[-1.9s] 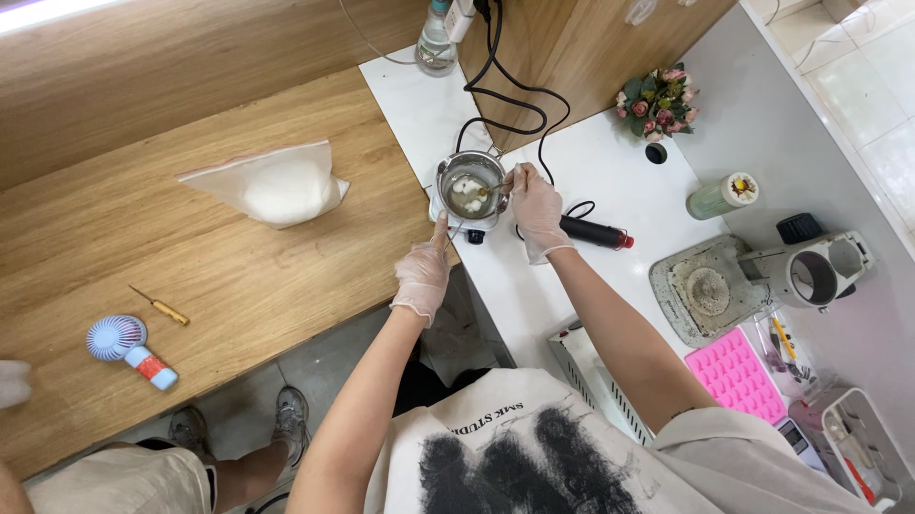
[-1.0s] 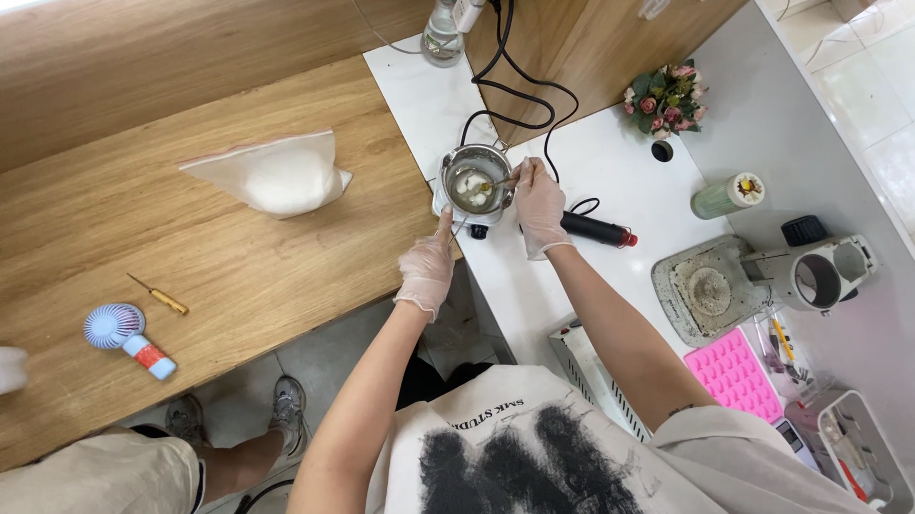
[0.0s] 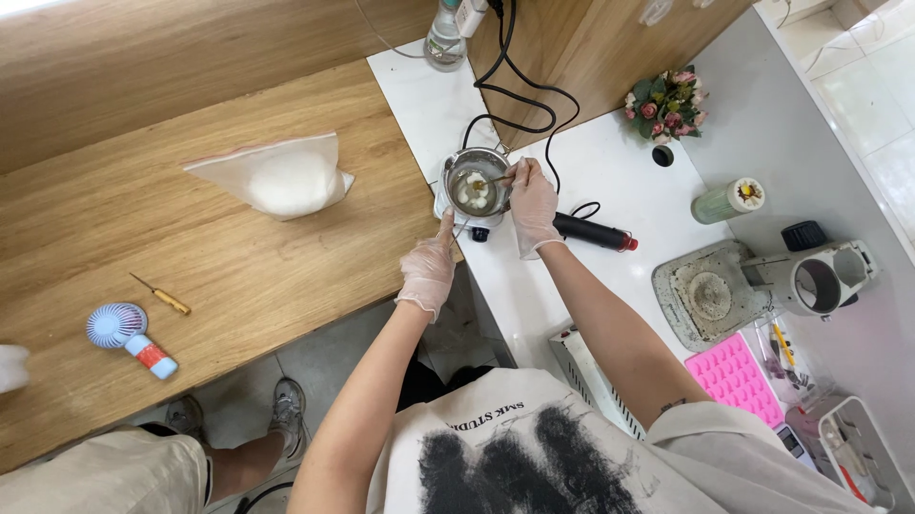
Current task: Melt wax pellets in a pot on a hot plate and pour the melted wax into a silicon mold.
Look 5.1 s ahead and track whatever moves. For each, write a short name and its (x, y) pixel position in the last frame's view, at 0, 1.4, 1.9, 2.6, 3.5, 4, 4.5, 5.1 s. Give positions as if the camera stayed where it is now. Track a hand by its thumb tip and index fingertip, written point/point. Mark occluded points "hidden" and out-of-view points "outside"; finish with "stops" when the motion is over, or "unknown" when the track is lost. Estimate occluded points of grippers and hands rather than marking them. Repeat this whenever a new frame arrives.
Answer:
gold stirring spoon: (497, 180) (504, 178) (505, 182) (505, 181) (503, 182) (507, 191) (520, 185) (520, 185)
left hand: (444, 252)/(447, 208) (449, 250)/(448, 210) (449, 251)/(448, 209) (451, 254)/(449, 210) (451, 250)/(448, 210) (453, 244)/(429, 197) (399, 264)/(348, 237) (366, 397)/(331, 392)
right hand: (521, 160)/(513, 172) (526, 158)/(521, 169) (525, 159)/(521, 171) (526, 162)/(521, 175) (517, 175)/(513, 180) (525, 184)/(523, 189) (488, 247)/(495, 246) (472, 236)/(477, 241)

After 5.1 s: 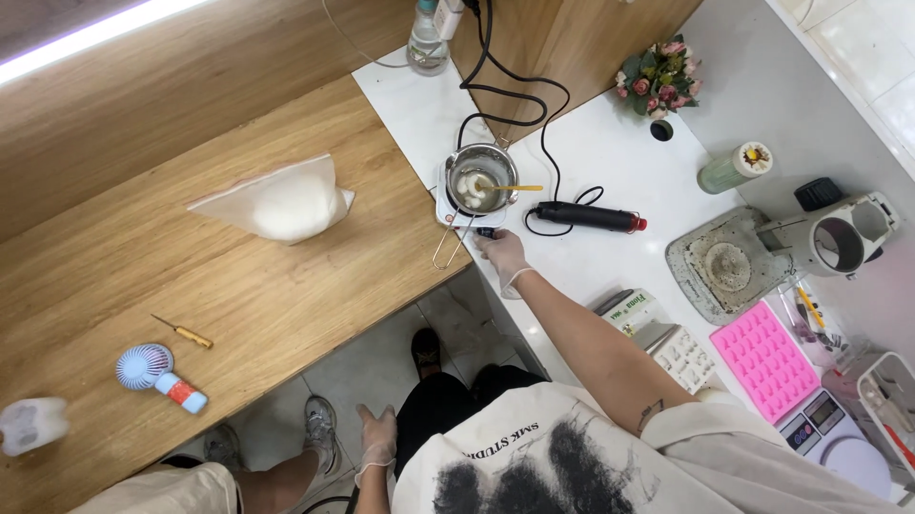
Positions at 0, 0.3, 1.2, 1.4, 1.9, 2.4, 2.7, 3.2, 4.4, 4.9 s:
round white silicone mold: (719, 400) (719, 400) (719, 400) (719, 400) (775, 421) (876, 441) (858, 424) (748, 389) (761, 399) (801, 423)
square white silicone mold with bow shapes: (683, 360) (683, 360) (683, 360) (683, 360) (683, 360) (683, 360) (683, 360) (683, 360) (689, 334) (694, 337)
left hand: (389, 406)/(355, 404) (390, 416)/(365, 412) (413, 357)/(406, 349) (438, 354)/(434, 347) (443, 395)/(431, 388) (503, 406)/(487, 393) (506, 412)/(489, 399) (504, 420)/(487, 408) (718, 371)/(700, 313) (710, 368)/(715, 313)
right hand: (473, 236)/(479, 240) (485, 237)/(477, 245) (595, 384)/(595, 374) (695, 409)/(746, 410) (772, 416)/(794, 394) outside/(913, 408) (897, 436)/(881, 386) (770, 384)/(766, 365) (741, 406)/(800, 375) (786, 424)/(839, 411)

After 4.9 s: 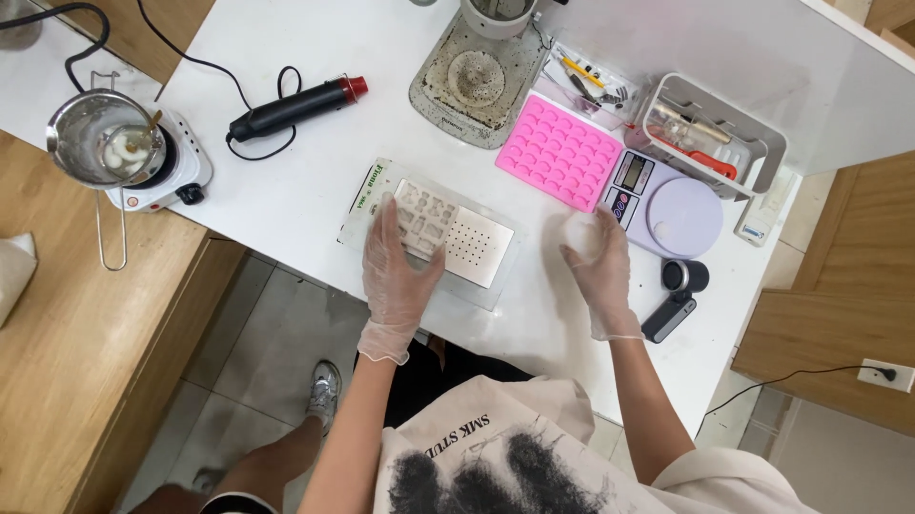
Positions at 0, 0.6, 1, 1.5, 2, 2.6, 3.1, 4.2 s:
round white silicone mold: (582, 236) (571, 259) stops
square white silicone mold with bow shapes: (423, 218) (450, 221) (564, 234) (681, 298) outside outside (836, 227) (635, 276)
left hand: (439, 249)/(389, 198) (474, 257)/(416, 192) (601, 297)/(527, 188) (712, 268)/(719, 239) outside unknown
right hand: (563, 247)/(605, 207) (559, 243)/(594, 209) (639, 238)/(618, 235) (795, 309)/(772, 304) outside outside outside (671, 259)/(670, 206)

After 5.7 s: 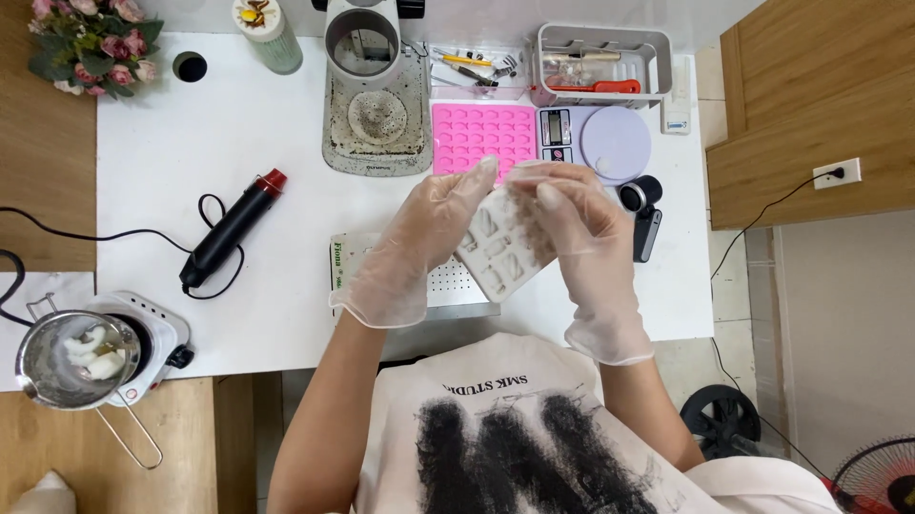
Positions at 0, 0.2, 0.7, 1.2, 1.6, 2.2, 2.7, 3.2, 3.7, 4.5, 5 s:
square white silicone mold with bow shapes: (503, 240) (517, 235) (622, 207) (781, 110) outside (907, 4) (811, 50) outside outside outside (417, 21)
left hand: (487, 165)/(501, 211) (499, 145)/(522, 193) (554, 208)/(575, 205) (777, 12)/(775, 65) outside outside outside outside unknown
right hand: (538, 195)/(523, 179) (561, 217)/(555, 175) (642, 245)/(666, 185) outside/(841, 108) outside outside outside unknown

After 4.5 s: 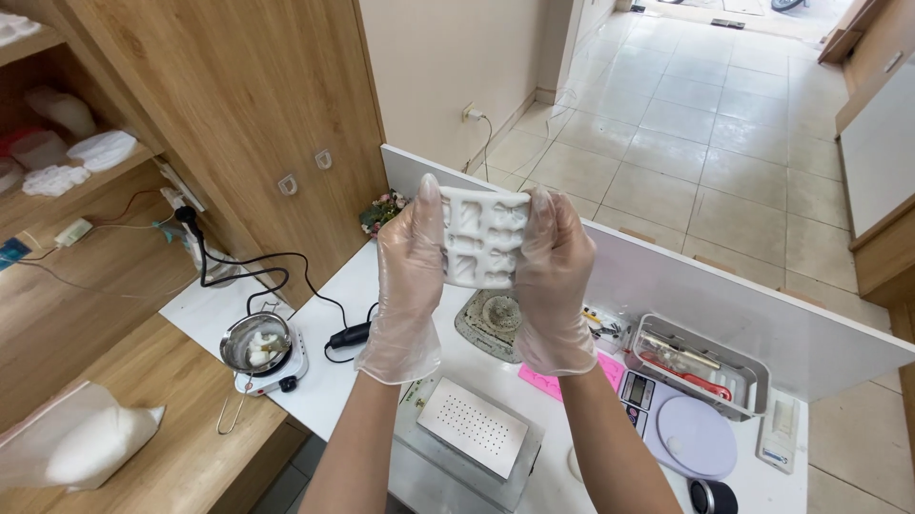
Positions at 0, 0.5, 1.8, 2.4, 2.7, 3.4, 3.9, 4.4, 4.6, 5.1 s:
square white silicone mold with bow shapes: (482, 238) (477, 250) (323, 275) (305, 276) (284, 277) (178, 309) (156, 324) (175, 323) (205, 298) (363, 275)
left hand: (425, 187)/(463, 221) (438, 219)/(455, 229) (324, 263)/(337, 263) (321, 280)/(312, 273) (295, 272)/(294, 273) (190, 302)/(177, 304) (162, 308)/(154, 321) (154, 310)/(166, 316) (166, 284)/(185, 287) (342, 233)/(365, 241)
right hand: (538, 200)/(518, 213) (523, 216)/(512, 221) (351, 284)/(355, 269) (329, 290)/(338, 274) (308, 287)/(311, 274) (209, 312)/(210, 308) (231, 328)/(227, 328) (238, 311)/(231, 304) (251, 280)/(247, 286) (419, 262)/(419, 251)

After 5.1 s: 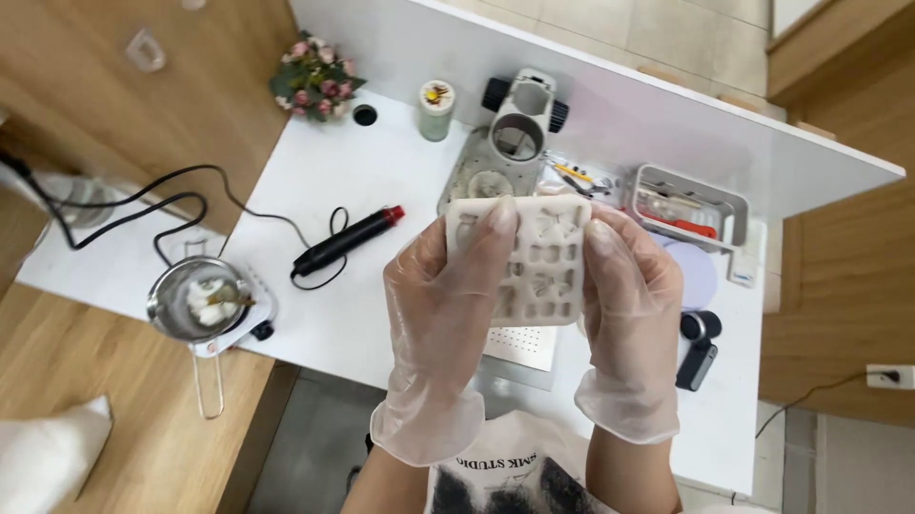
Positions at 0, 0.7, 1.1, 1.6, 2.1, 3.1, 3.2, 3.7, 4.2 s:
square white silicone mold with bow shapes: (520, 260) (738, 208) (759, 173) (738, 177) (704, 183) (669, 184) (670, 184) (652, 191) (666, 211)
left hand: (501, 211)/(522, 213) (769, 184)/(751, 186) (803, 177)/(782, 151) (763, 186)/(748, 165) (734, 187)/(723, 169) (685, 162)/(677, 170) (687, 162)/(679, 172) (654, 152)/(654, 163) (660, 170)/(653, 183)
right hand: (600, 229)/(572, 206) (790, 219)/(806, 166) (796, 212)/(848, 197) (766, 212)/(802, 201) (731, 203)/(749, 197) (709, 202)/(735, 183) (715, 198)/(740, 183) (766, 215)/(745, 210) (876, 267)/(833, 266)

